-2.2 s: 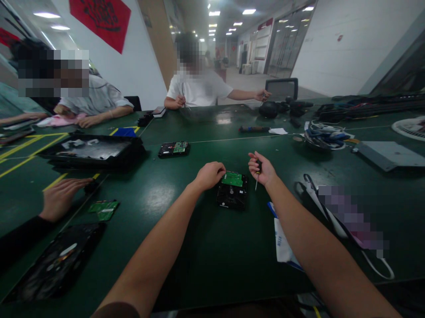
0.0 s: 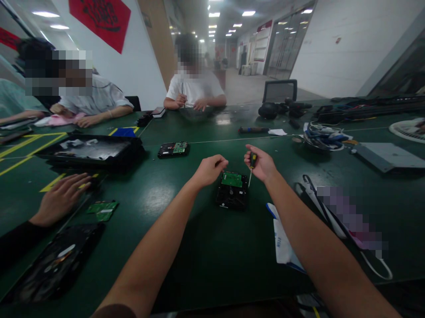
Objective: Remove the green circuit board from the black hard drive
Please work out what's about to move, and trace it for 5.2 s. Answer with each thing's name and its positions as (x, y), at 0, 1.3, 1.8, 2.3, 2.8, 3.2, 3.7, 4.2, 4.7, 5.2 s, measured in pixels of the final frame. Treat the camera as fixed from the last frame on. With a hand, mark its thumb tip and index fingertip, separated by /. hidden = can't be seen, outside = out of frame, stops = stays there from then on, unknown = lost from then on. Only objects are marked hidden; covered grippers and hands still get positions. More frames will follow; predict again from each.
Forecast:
black and yellow screwdriver: (252, 165) (211, 172) (208, 172) (208, 172) (210, 171) (206, 168) (205, 147) (206, 149) (209, 150) (210, 150)
left hand: (227, 162)/(227, 166) (219, 173)/(218, 168) (217, 170)/(214, 166) (216, 168)/(213, 166) (218, 169)/(214, 165) (215, 165)/(210, 160) (212, 149)/(207, 137) (212, 150)/(208, 133) (215, 151)/(212, 134) (216, 151)/(214, 135)
right hand: (251, 148)/(250, 145) (243, 176)/(242, 174) (242, 163)/(242, 167) (232, 164)/(231, 169) (227, 169)/(229, 169) (223, 178)/(226, 169) stops

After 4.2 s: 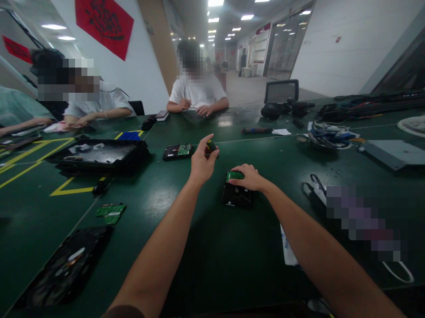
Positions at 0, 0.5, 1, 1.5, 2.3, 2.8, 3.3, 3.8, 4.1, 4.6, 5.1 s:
black and yellow screwdriver: (212, 150) (214, 151) (216, 151) (218, 152) (220, 151) (218, 151) (219, 153) (220, 152) (221, 153) stops
left hand: (218, 151)/(213, 135) (221, 153)/(217, 136) (222, 153)/(219, 136) (222, 153)/(221, 137) (225, 153)/(224, 137) (223, 153)/(222, 136) (224, 154)/(223, 138) (225, 155)/(225, 139) (227, 156)/(227, 139) (227, 157)/(229, 141) (229, 158)/(229, 143)

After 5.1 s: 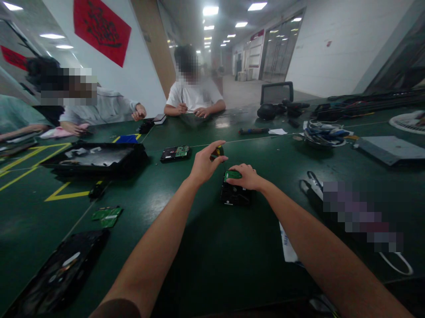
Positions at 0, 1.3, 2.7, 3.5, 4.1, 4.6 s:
black and yellow screwdriver: (219, 154) (215, 151) (222, 174) (223, 175) (221, 172) (207, 143)
left hand: (225, 157)/(225, 142) (218, 153)/(219, 138) (225, 170)/(226, 173) (225, 170)/(225, 172) (223, 168)/(224, 170) (213, 143)/(215, 128)

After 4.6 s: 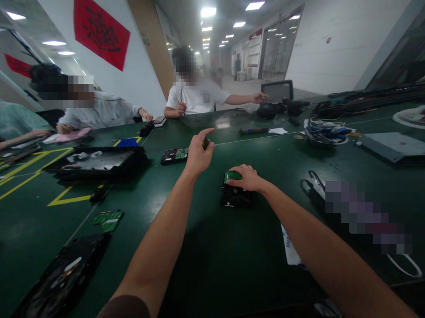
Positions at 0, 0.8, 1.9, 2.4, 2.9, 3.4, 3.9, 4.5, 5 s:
black and yellow screwdriver: (207, 145) (214, 150) (217, 152) stops
left hand: (212, 144)/(214, 130) (219, 151)/(217, 138) (222, 153)/(220, 139) (224, 155)/(223, 141) (226, 156)/(224, 141) (224, 155)/(222, 140) (222, 153)/(218, 139) (222, 153)/(218, 139) (224, 155)/(221, 141)

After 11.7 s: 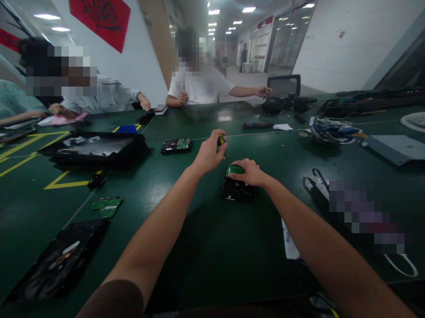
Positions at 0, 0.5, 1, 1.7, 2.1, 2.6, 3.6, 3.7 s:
left hand: (226, 146)/(227, 133) (232, 136)/(234, 132) (230, 131)/(232, 137) (227, 133)/(230, 135) (233, 133)/(234, 137) (227, 134)/(231, 137) stops

